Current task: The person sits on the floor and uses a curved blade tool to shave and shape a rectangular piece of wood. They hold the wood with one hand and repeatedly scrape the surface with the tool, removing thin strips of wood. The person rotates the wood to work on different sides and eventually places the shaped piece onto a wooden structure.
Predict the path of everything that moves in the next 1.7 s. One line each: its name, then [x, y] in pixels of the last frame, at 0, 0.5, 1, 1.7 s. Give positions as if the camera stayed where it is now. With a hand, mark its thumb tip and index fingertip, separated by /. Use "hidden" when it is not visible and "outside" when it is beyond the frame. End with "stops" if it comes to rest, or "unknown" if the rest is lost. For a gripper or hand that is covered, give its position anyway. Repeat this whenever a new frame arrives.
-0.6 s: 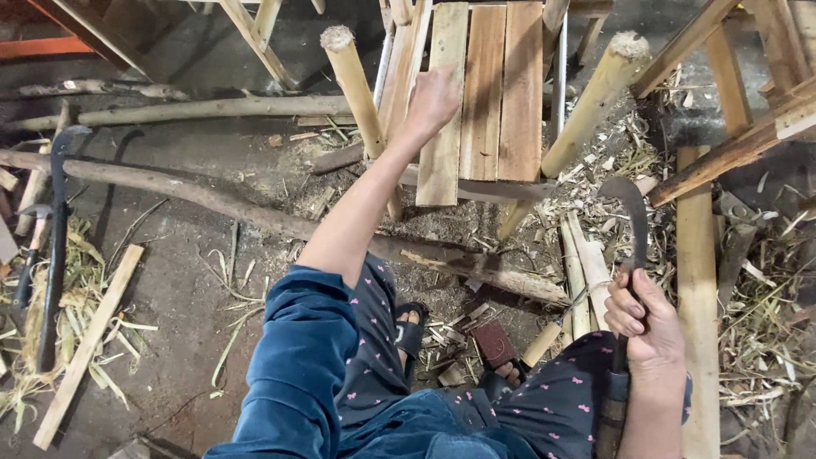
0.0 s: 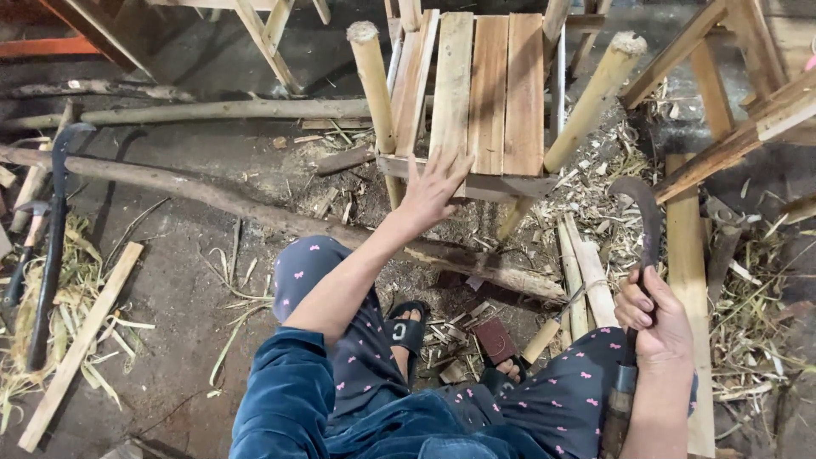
curved billhook with wooden handle: [635, 312] [634, 314] [662, 328] [649, 316]
left hand: [453, 208]/[472, 152] [440, 190]/[473, 159] [452, 195]/[473, 156] [425, 180]/[434, 186]
right hand: [651, 270]/[638, 278] [648, 268]/[637, 277] [689, 279]/[678, 290] [670, 271]/[657, 282]

